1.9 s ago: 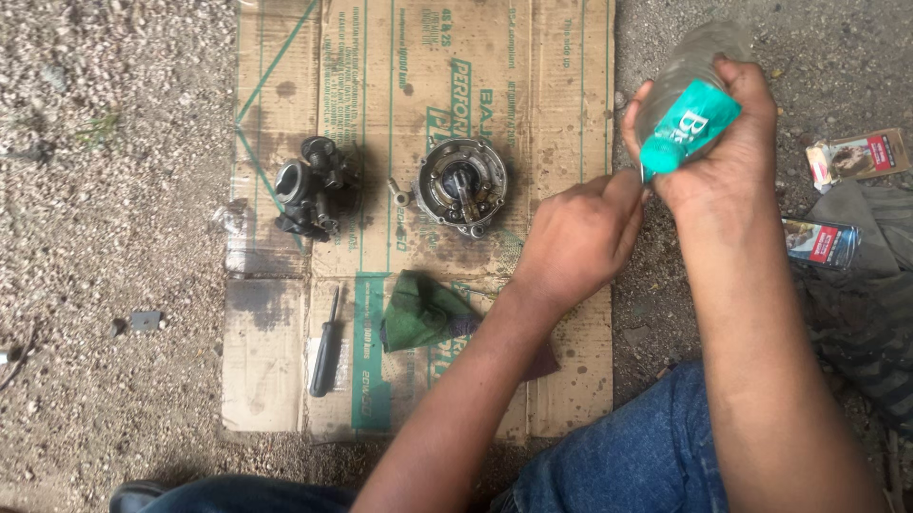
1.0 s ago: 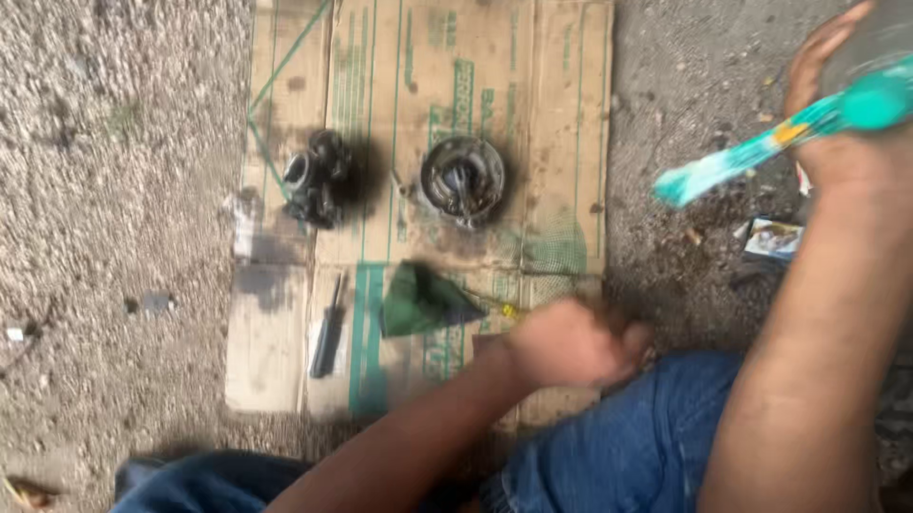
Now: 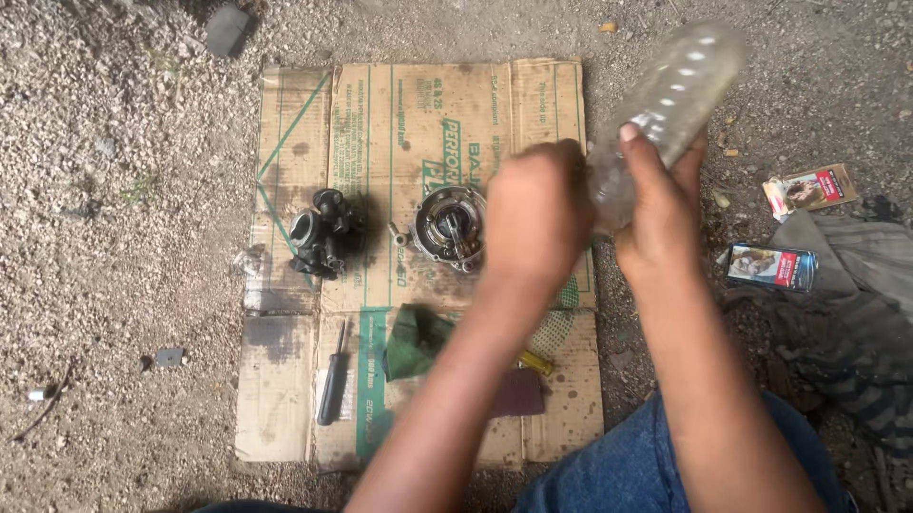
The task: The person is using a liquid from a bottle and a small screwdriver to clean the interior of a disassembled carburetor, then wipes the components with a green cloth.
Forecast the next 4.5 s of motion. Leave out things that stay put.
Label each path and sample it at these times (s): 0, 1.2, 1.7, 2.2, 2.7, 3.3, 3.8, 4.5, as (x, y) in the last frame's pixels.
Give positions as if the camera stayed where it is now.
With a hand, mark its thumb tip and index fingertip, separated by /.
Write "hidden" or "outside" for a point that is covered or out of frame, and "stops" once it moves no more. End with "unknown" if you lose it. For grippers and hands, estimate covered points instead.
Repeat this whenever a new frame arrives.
clear plastic bottle with green cap and label: (665, 117) (710, 69) (627, 98) (604, 99) (633, 89) hidden hidden hidden
round metal carburetor bowl: (451, 224) (451, 224) (446, 220) (428, 213) stops
left hand: (575, 174)/(577, 171) (459, 258)/(455, 218) (466, 261)/(403, 215) (457, 257)/(417, 220) stops
right hand: (631, 135)/(679, 97) (613, 121)/(758, 87) (542, 143)/(677, 134) (539, 134)/(678, 131) (578, 138)/(707, 132) unknown

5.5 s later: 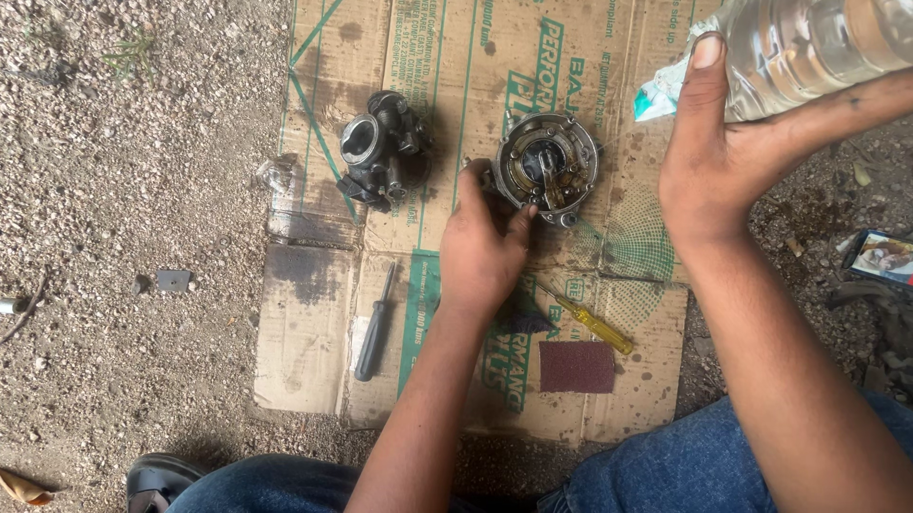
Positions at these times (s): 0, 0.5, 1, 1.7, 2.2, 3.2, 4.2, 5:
clear plastic bottle with green cap and label: (806, 46) (807, 45) (811, 49) (833, 56) (859, 64) (875, 16) (880, 52) (768, 45)
left hand: (531, 211)/(484, 161) (531, 211)/(484, 162) (528, 212)/(483, 161) (508, 193)/(480, 164) stops
right hand: (720, 98)/(904, 102) (732, 87)/outside (737, 84)/(910, 78) (744, 79)/(910, 63) (810, 33)/(841, 4) (852, 35)/outside (814, 50)/outside (660, 78)/(876, 78)

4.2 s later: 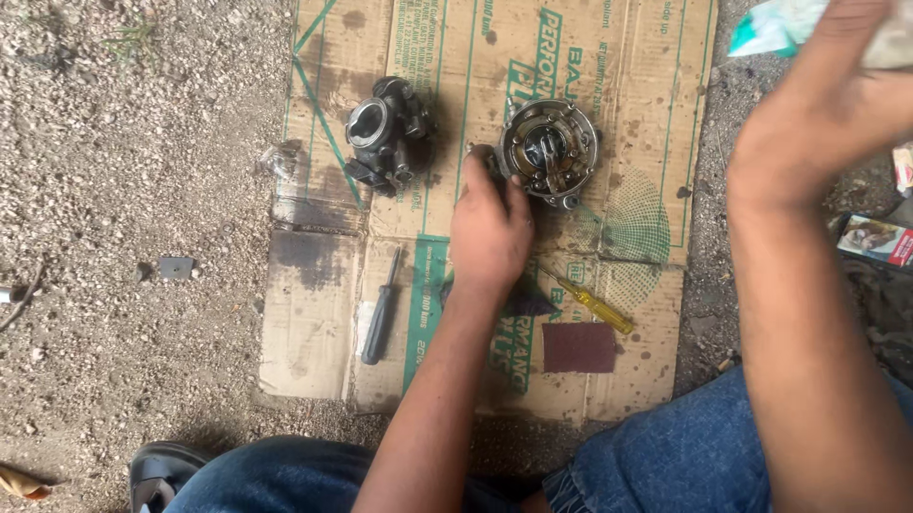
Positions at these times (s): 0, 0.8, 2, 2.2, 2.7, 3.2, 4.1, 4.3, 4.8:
clear plastic bottle with green cap and label: (877, 31) (771, 26) (801, 17) (823, 20) (866, 40) (848, 44) (809, 30) stops
right hand: (814, 31)/outside (665, 61)/(874, 56) (699, 60)/(895, 69) (720, 61)/(910, 74) (786, 31)/outside (768, 43)/outside (753, 45)/(888, 18) (749, 51)/(885, 25) (744, 49)/(879, 21)

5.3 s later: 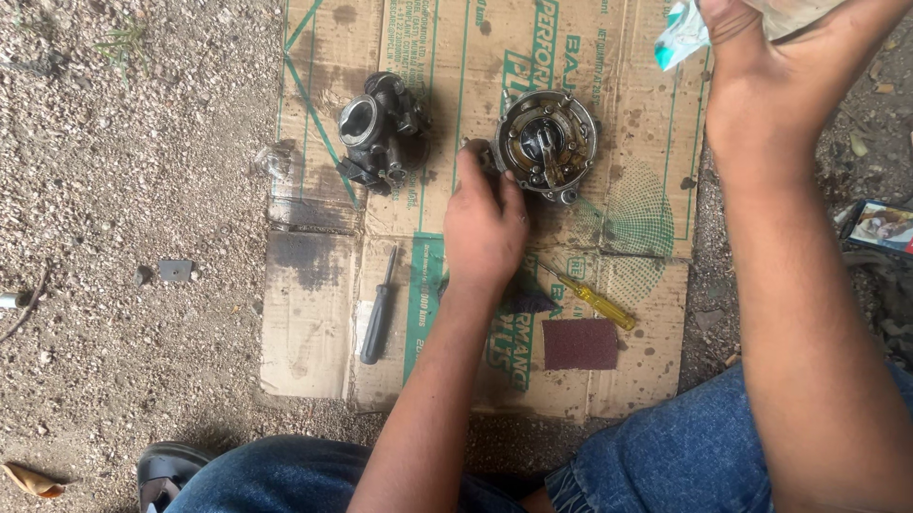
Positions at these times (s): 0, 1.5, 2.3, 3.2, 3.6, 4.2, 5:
clear plastic bottle with green cap and label: (785, 14) (705, 28) (692, 35) (704, 25) (707, 28) (704, 37) (725, 27)
right hand: (715, 37)/outside (728, 20)/outside (721, 15)/outside outside/(767, 31) outside/(770, 30) (742, 3)/outside outside/(805, 37)

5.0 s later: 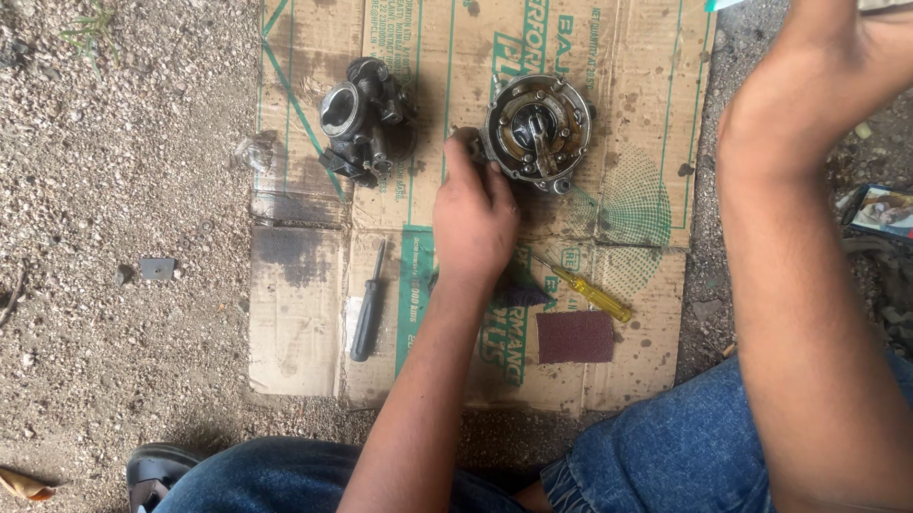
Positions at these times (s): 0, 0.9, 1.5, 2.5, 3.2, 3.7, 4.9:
clear plastic bottle with green cap and label: (725, 4) (702, 20) (883, 8) (888, 11) stops
small yellow screwdriver: (585, 288) (585, 288) (585, 288) (585, 288) (566, 276) (639, 172) (657, 153)
round metal carburetor bowl: (538, 128) (541, 127) (539, 126) (536, 126) (541, 128) (538, 134) (548, 184)
left hand: (491, 166)/(470, 129) (493, 164)/(471, 128) (490, 165)/(469, 129) (489, 166)/(466, 128) (491, 161)/(473, 126) (484, 157)/(477, 136) (492, 161)/(494, 147)
right hand: outside/(810, 14) outside outside/(773, 2) outside (567, 296)/(584, 263) (654, 202)/(639, 201) (647, 168)/(648, 142)

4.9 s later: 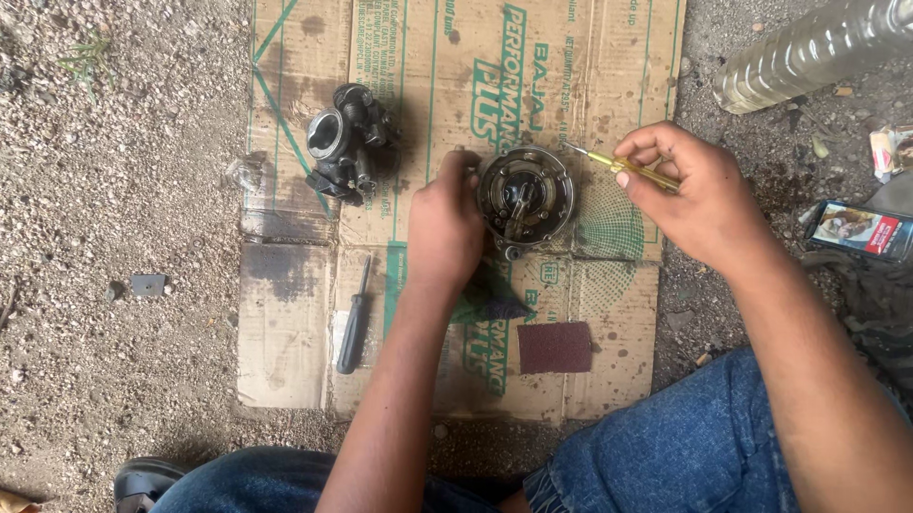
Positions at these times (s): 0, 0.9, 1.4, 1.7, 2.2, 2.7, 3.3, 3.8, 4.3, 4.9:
small yellow screwdriver: (625, 167) (574, 212) (557, 192) (542, 176) (539, 177) (533, 168) stops
round metal carburetor bowl: (525, 197) (523, 158) (513, 147) stops
left hand: (471, 175)/(473, 162) (470, 171)/(462, 152) (461, 165)/(452, 147) stops
right hand: (617, 181)/(617, 157) (570, 224)/(554, 193) (565, 216)/(553, 183) (560, 209)/(548, 175) (563, 214)/(543, 177) (562, 205)/(542, 172) stops

